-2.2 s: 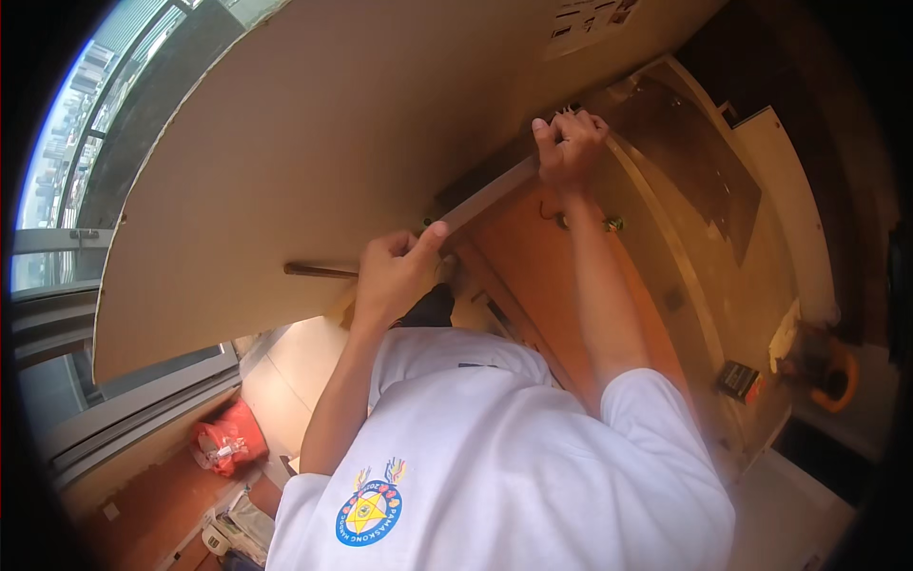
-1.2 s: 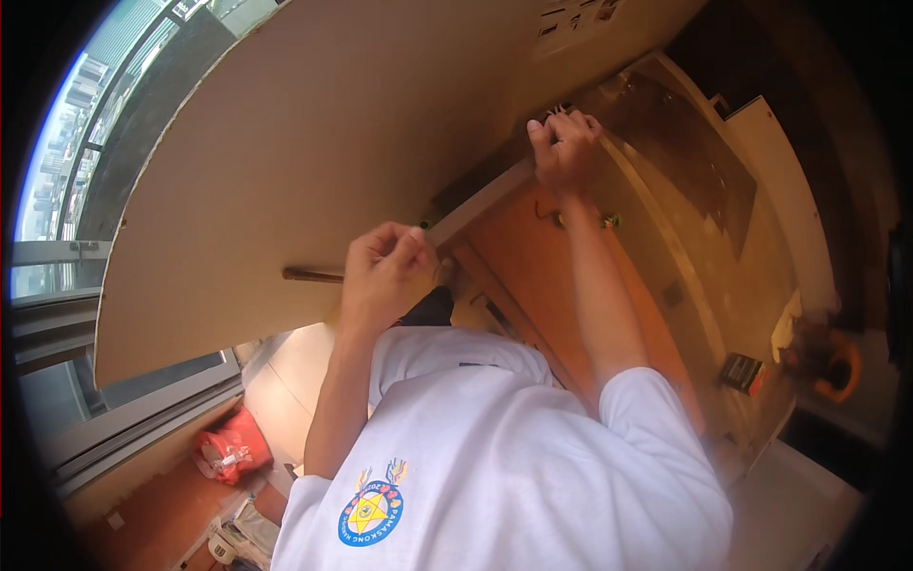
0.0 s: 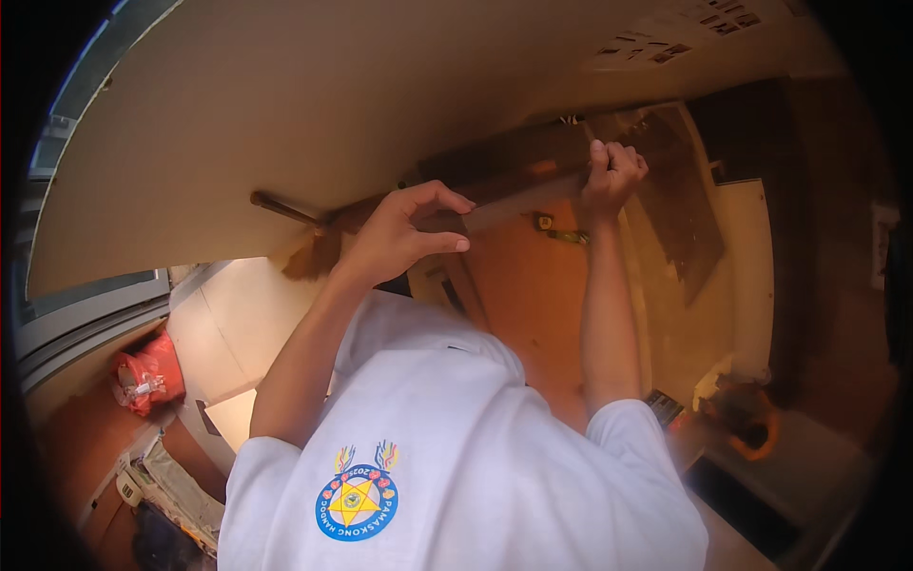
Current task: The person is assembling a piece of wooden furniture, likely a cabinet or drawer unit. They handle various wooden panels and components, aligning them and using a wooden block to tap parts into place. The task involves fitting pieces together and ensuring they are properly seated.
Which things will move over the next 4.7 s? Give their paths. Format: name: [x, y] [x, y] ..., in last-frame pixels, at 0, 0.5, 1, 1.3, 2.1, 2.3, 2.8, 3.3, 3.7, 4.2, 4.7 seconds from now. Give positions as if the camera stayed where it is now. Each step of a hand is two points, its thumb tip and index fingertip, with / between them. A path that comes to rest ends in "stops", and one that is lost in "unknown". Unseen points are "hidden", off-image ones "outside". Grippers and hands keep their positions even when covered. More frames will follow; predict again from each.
dark brown wooden panel: [522, 193] [519, 194] [523, 188] [522, 186] [596, 170] [602, 167] [597, 179] [591, 179] [587, 229] [655, 250] [699, 452]
left hand: [466, 242]/[465, 218] [457, 203]/[460, 214] [458, 217]/[469, 206] [460, 210]/[467, 207] [529, 188]/[528, 165] [535, 193]/[533, 170] [530, 196]/[527, 179] [533, 209]/[532, 187] [529, 299]/[533, 267] [479, 223]/[463, 225] [551, 255]/[566, 270]
right hand: [594, 140]/[600, 168] [590, 142]/[600, 169] [593, 136]/[599, 162] [594, 137]/[598, 160] [634, 139]/[635, 135] [676, 136]/[671, 135] [681, 134]/[669, 135] [669, 131]/[666, 153] [597, 262]/[608, 281] [655, 323]/[667, 325] outside

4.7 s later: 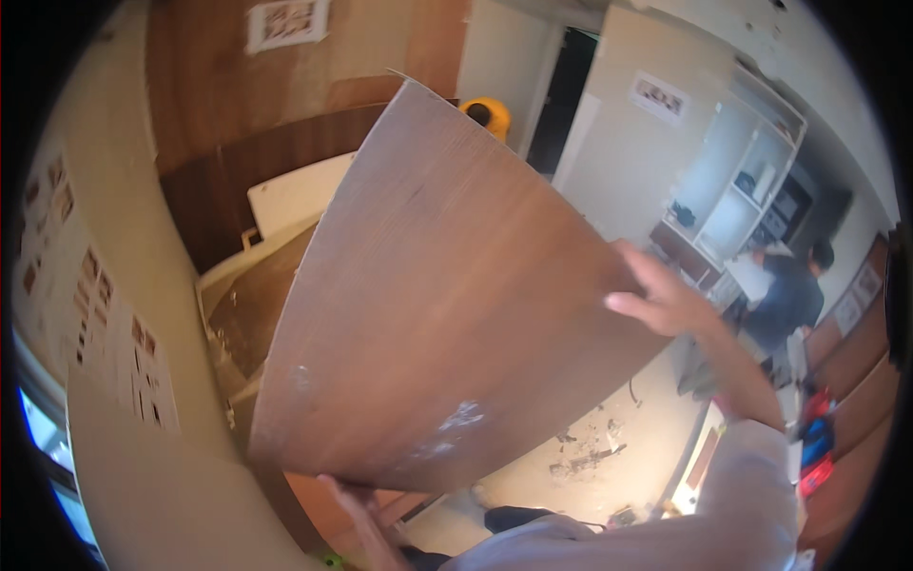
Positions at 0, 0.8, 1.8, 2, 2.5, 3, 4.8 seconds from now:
dark brown wooden panel: [442, 300] [448, 393] [523, 427] [562, 453] [660, 482] [701, 496] [415, 430]
yellow utility knife: hidden hidden hidden outside outside outside [669, 492]
left hand: [319, 479]/[333, 452] [303, 418]/[210, 403] [485, 426]/[457, 362] [525, 428]/[496, 380] [662, 472]/[656, 441] [729, 491]/[725, 473] [380, 429]/[355, 402]
right hand: [608, 299]/[601, 255] [538, 401]/[514, 406] outside outside outside outside [664, 515]/[660, 512]

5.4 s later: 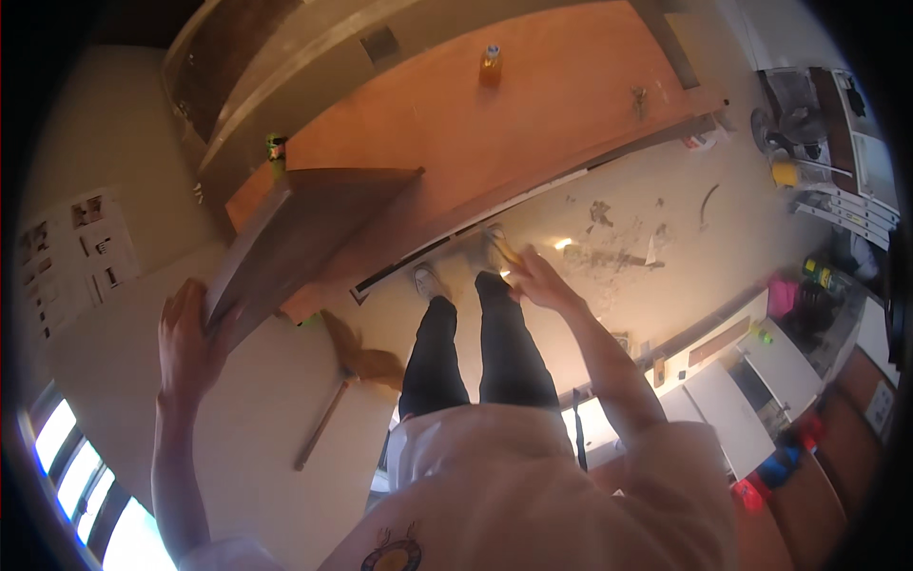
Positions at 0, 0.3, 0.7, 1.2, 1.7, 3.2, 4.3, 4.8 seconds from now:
dark brown wooden panel: [300, 236] [259, 248] [252, 273] [272, 273] [306, 295] [266, 268] [332, 239] [383, 270]
yellow utility knife: [506, 253] [442, 182] [428, 177] [427, 172] [429, 168] [476, 135] [531, 286] [590, 494]
left hand: [231, 311]/[205, 296] [181, 331]/[149, 311] [155, 379]/[129, 364] [174, 378]/[144, 369] [177, 371]/[146, 363] [183, 370]/[146, 359] [256, 318]/[212, 280] [242, 286]/[203, 240]
right hand: [511, 264]/[514, 264] [449, 204]/[455, 202] [434, 201]/[438, 193] [434, 198]/[435, 193] [435, 203]/[436, 197] [474, 162]/[486, 137] [508, 288]/[508, 292] [568, 444]/[569, 443]

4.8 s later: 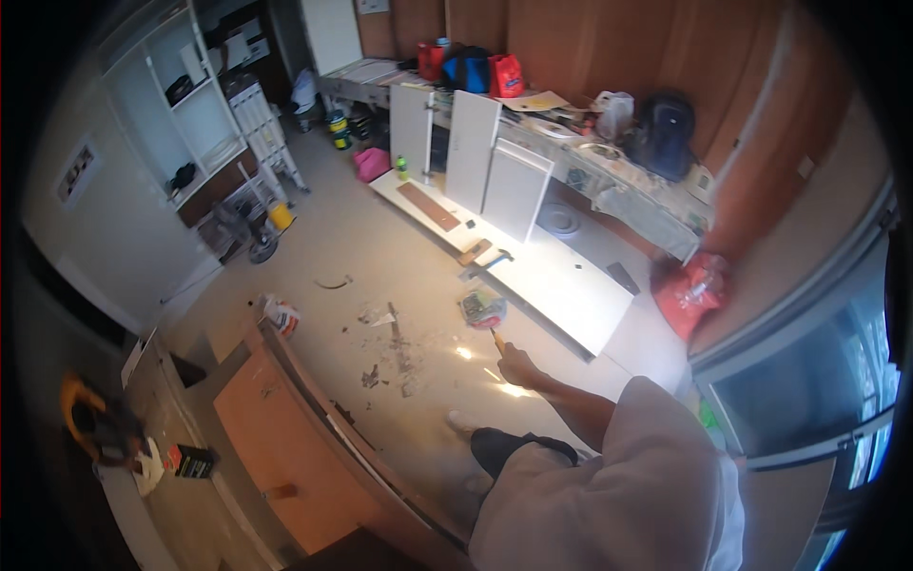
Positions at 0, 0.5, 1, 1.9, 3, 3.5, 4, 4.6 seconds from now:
dark brown wooden panel: [349, 554] [367, 560] [427, 521] hidden [388, 560] outside outside outside
yellow utility knife: [498, 341] [580, 261] [621, 220] [606, 343] hidden hidden hidden hidden
left hand: outside outside [369, 535]/[340, 553] [379, 513]/[353, 533] outside outside outside outside
right hand: [502, 361]/[508, 355] [590, 276]/[578, 277] [625, 234]/[617, 223] [606, 344]/[606, 346] [624, 321]/[624, 325] [543, 334]/[553, 336] [465, 379]/[473, 376] [351, 420]/[355, 422]

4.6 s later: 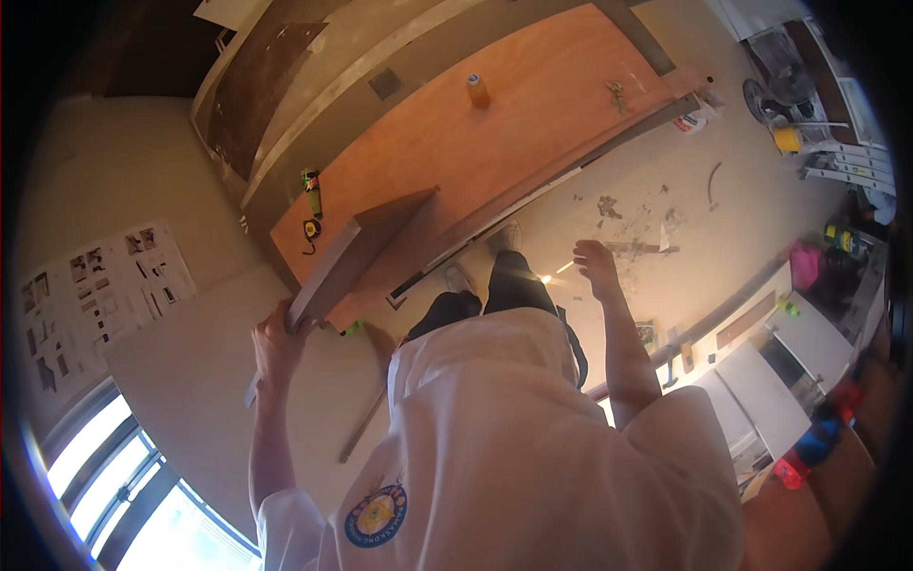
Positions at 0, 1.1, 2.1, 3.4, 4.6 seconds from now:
dark brown wooden panel: [349, 257] [293, 278] [376, 346] [518, 494] [574, 533]
left hand: [310, 315]/[297, 306] [142, 395]/[121, 370] [303, 279]/[301, 262] [427, 431]/[430, 362] [574, 510]/[577, 504]
right hand: [582, 250]/[577, 247] [565, 275]/[547, 213] [385, 503]/[413, 522] [495, 556]/[524, 556] [565, 549]/[583, 547]

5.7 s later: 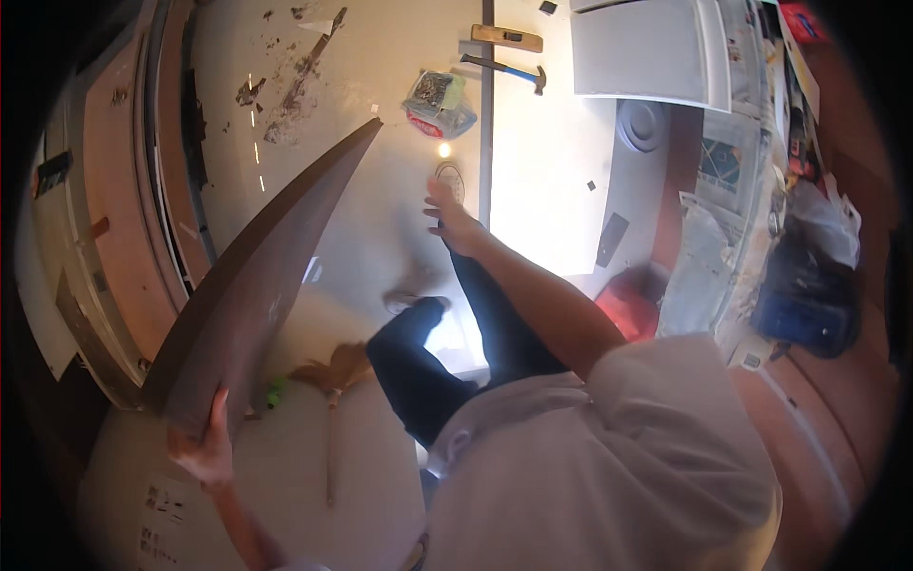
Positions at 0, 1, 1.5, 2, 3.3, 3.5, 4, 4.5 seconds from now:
dark brown wooden panel: [250, 293] [329, 283] [343, 286] [363, 297] [378, 307] stops
left hand: [220, 400]/[189, 403] [322, 310]/[308, 321] [333, 296]/[316, 313] [337, 298]/[317, 318] [352, 320]/[336, 341] [355, 320]/[339, 341] [347, 324]/[324, 346] [356, 328]/[342, 344]
right hand: [433, 185]/[433, 187] [376, 235]/[380, 244] [374, 234]/[382, 232] [384, 286]/[378, 279] [546, 237]/[547, 229] [524, 247]/[524, 240] [516, 257]/[508, 253] [512, 257]/[504, 255]

